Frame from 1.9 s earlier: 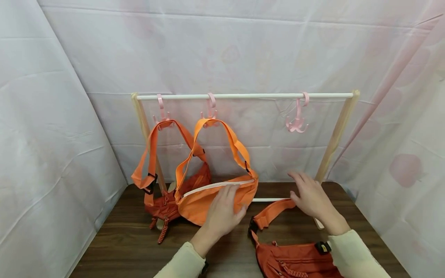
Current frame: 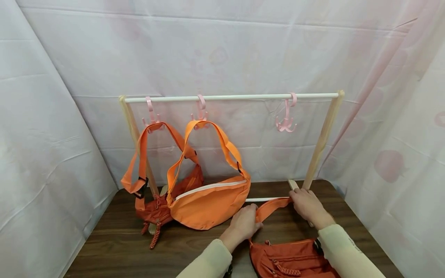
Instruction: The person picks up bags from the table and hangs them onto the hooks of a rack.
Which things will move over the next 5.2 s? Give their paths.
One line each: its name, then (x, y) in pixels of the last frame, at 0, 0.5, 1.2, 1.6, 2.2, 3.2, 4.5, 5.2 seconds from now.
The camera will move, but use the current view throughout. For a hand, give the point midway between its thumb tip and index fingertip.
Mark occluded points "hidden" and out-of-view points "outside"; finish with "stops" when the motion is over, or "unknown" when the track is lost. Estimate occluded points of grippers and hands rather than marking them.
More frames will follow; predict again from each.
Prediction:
rust-orange waist bag: (290, 259) (289, 259) (289, 259) (289, 257) (285, 248) (277, 226) (284, 198) (285, 185)
left hand: (260, 219) (255, 221) (249, 219) (245, 217) (236, 199) (240, 172) (261, 132) (259, 122)
right hand: (294, 203) (294, 204) (292, 198) (291, 194) (295, 186) (300, 162) (311, 135) (314, 121)

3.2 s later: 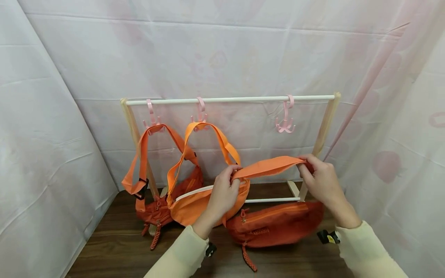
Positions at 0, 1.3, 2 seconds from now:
rust-orange waist bag: (275, 225) (281, 197) (282, 184)
left hand: (239, 173) (260, 133) (257, 123)
right hand: (298, 163) (308, 136) (311, 122)

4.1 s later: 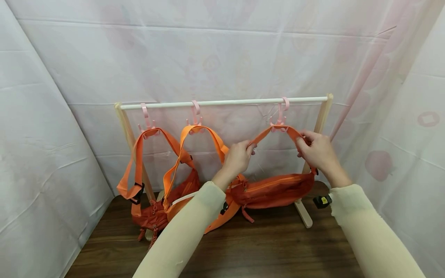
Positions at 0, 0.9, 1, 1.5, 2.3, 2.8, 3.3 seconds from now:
left hand: (256, 146) (251, 167) (252, 169) (250, 166) (244, 177) (240, 184) (235, 192)
right hand: (295, 138) (299, 145) (300, 147) (305, 151) (309, 160) (304, 169) (293, 179)

